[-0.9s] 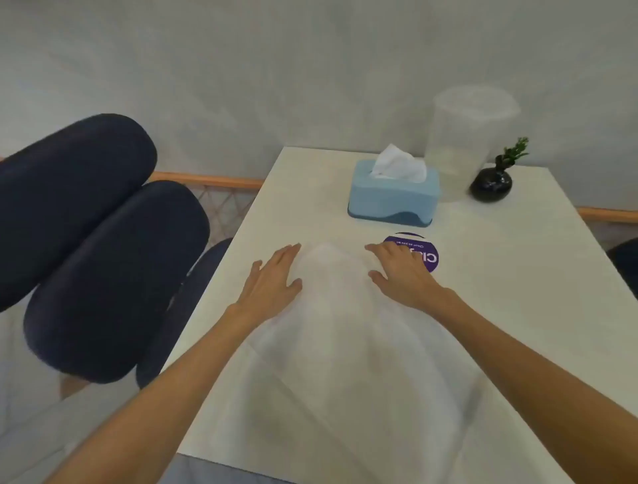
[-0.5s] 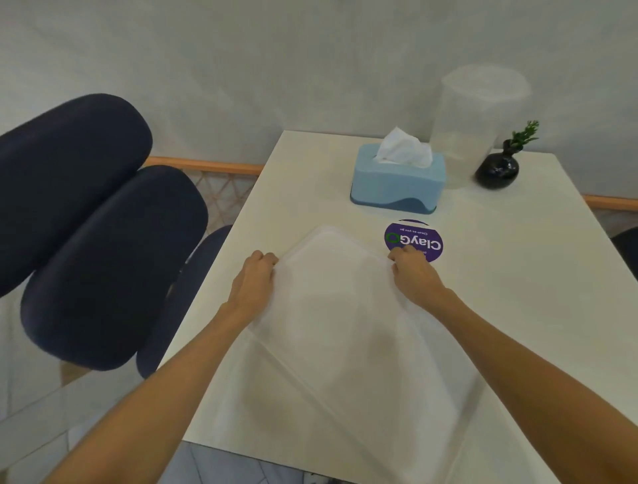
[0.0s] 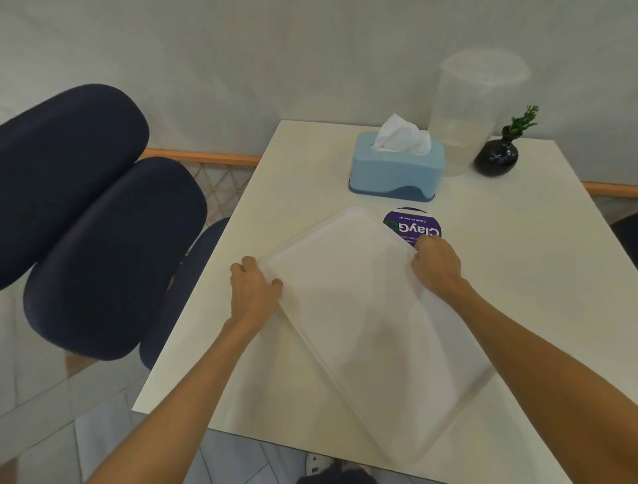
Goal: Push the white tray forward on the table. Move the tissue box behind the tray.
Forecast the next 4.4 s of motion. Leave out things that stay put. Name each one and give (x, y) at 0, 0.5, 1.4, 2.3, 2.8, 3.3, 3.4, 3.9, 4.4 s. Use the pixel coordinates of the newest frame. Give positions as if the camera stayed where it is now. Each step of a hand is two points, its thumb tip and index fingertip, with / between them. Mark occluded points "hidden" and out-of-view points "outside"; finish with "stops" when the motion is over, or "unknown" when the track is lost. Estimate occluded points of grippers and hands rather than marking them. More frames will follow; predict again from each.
white plastic tray: (371, 319) (364, 317) (303, 281) (310, 289) stops
blue tissue box: (396, 167) (396, 167) (396, 167) (396, 167) (397, 165) (361, 154) (347, 150) (316, 131) (316, 124)
left hand: (277, 281)/(256, 264) (280, 299)/(272, 292) (222, 227)/(225, 228) (267, 181)/(265, 166) (358, 145)/(351, 148) (332, 139)/(329, 141) (318, 135)/(316, 137) (290, 115)/(289, 119) (287, 109)/(281, 106)
right hand: (423, 257)/(424, 248) (414, 258)/(417, 255) (349, 247)/(357, 247) (394, 201)/(399, 202) (445, 162)/(453, 164) (395, 144)/(396, 147) (378, 139)/(381, 142) (342, 117)/(347, 125) (344, 114)/(357, 117)

